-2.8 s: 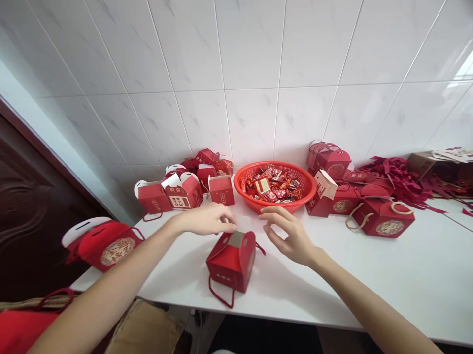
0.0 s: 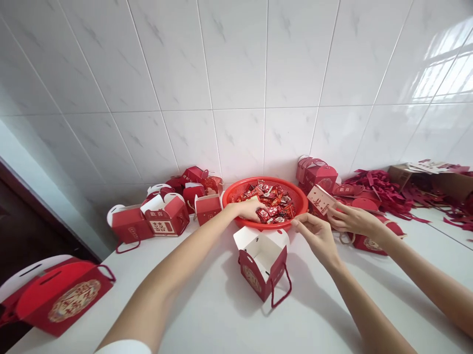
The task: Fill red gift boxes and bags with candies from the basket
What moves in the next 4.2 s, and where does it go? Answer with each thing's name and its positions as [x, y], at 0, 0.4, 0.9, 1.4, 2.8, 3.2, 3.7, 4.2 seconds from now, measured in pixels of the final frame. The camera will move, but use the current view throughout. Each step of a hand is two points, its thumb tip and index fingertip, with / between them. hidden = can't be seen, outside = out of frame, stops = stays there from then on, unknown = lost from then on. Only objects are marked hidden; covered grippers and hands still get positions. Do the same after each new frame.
handful of red wrapped candies: hidden hidden hidden [272, 203] [287, 195] [286, 196] [285, 197] [281, 198]
left hand: [258, 222]/[268, 214] [266, 224]/[271, 216] [262, 221]/[264, 219] [270, 203]/[268, 206] [266, 226]/[264, 232] [271, 232]/[282, 225] [274, 212]/[273, 209] [266, 192]/[266, 190]
right hand: [292, 219]/[293, 226] [289, 219]/[291, 226] [276, 196]/[279, 200] [270, 200]/[273, 201] [286, 185]/[288, 186] [285, 187]/[286, 186] [284, 186]/[287, 187] [278, 189]/[281, 190]

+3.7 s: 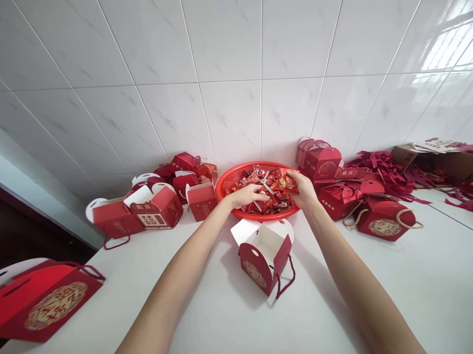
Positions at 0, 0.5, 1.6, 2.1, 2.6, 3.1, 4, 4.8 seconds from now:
red gift box with round gold emblem: [265, 257] [265, 257] [265, 257] [265, 257] [265, 257] [265, 257] [265, 257] [270, 273]
handful of red wrapped candies: [285, 183] [282, 185] [284, 183] [284, 184] [284, 182] [280, 185] [268, 244] [268, 244]
left hand: [274, 200]/[272, 197] [265, 179]/[264, 176] [265, 200]/[270, 198] [257, 219]/[265, 220] [266, 203]/[271, 200] [266, 180]/[263, 178] [260, 169]/[262, 180] [253, 245]/[242, 248]
right hand: [285, 172]/[288, 172] [278, 175]/[281, 175] [281, 174]/[285, 174] [282, 174]/[285, 174] [283, 173]/[286, 174] [276, 180]/[279, 178] [263, 226]/[257, 225] [299, 289]/[289, 281]

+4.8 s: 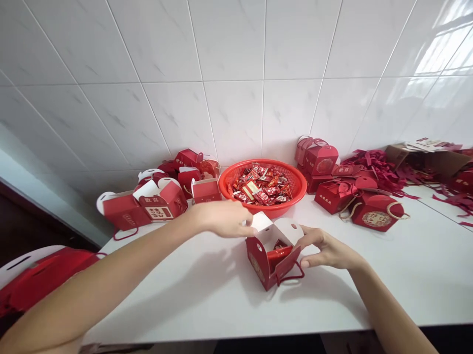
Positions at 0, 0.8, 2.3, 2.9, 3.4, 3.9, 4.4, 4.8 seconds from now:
red gift box with round gold emblem: [273, 256] [280, 252] [256, 251] [254, 267] [328, 242] [340, 227] stops
left hand: [257, 232]/[247, 235] [265, 270]/[275, 249] [249, 234]/[251, 222] [250, 259]/[271, 239] [250, 252]/[261, 240] [250, 252]/[259, 245] [250, 253]/[258, 251] [251, 254]/[260, 254]
right hand: [299, 267]/[290, 263] [289, 236]/[290, 209] [296, 237]/[290, 222] [255, 237]/[255, 243] [336, 202]/[336, 204] [345, 183]/[343, 190] [324, 192]/[321, 191] [326, 191]/[324, 190]

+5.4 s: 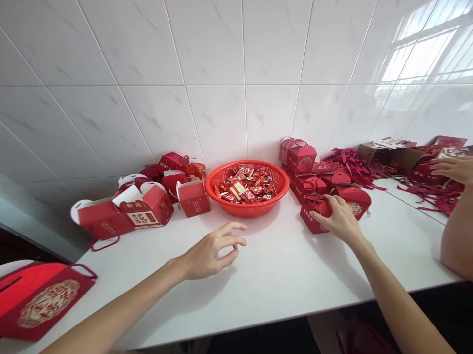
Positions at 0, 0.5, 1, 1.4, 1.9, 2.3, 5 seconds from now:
red gift box with round gold emblem: [319, 213] [321, 204] stops
red double-happiness gift box: [147, 207] [147, 207] [147, 207] [147, 208] [189, 246] [225, 244] [158, 204]
left hand: [237, 250]/[244, 251] [234, 252]/[242, 254] [219, 230]/[227, 228] [146, 200]/[151, 196] [182, 220]/[193, 204] [218, 231]/[236, 222] [115, 208]/[101, 216]
right hand: [309, 210]/[320, 196] [308, 201]/[324, 184] [282, 235]/[278, 219] [272, 250]/[266, 238] [273, 247]/[266, 237] [275, 245]/[268, 236] [276, 244]/[270, 238]

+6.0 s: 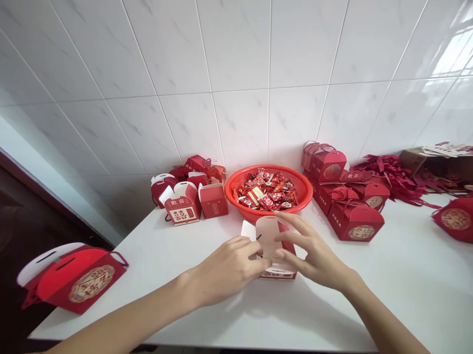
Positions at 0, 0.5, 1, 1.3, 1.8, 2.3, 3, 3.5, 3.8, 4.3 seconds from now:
red double-happiness gift box: [273, 251] [271, 256] [264, 246] stops
left hand: [259, 262]/[267, 266] [275, 288]/[271, 251] [275, 229]/[272, 211] [264, 211]/[263, 206] [260, 214]/[263, 211] [277, 210]/[269, 205] [277, 192]/[278, 180] [270, 188]/[277, 175] [271, 184]/[274, 174] [270, 179]/[270, 176]
right hand: [280, 251]/[274, 243] [292, 249]/[288, 250] [299, 238]/[292, 246] [305, 228]/[298, 238] [298, 234]/[296, 243] [299, 224]/[298, 233] [272, 185]/[276, 184] [278, 175]/[276, 177] [279, 178]/[279, 179] [282, 189]/[281, 175]

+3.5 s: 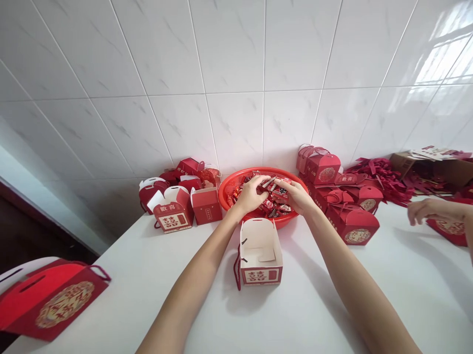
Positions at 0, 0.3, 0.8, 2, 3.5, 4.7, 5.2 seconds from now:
handful of red wrapped candies: [275, 188] [272, 187] [276, 187] [281, 188] [288, 187] [286, 186] [290, 185]
left hand: [266, 193]/[273, 179] [266, 188]/[269, 178] [265, 183]/[265, 181] [275, 192]/[269, 195] [258, 217]/[253, 212] [272, 192]/[272, 185] [274, 194]/[275, 188]
right hand: [273, 180]/[271, 182] [275, 183]/[274, 184] [277, 194]/[276, 180] [280, 189]/[280, 180] [281, 182]/[284, 178] [279, 185]/[283, 180] [284, 177]/[287, 177]

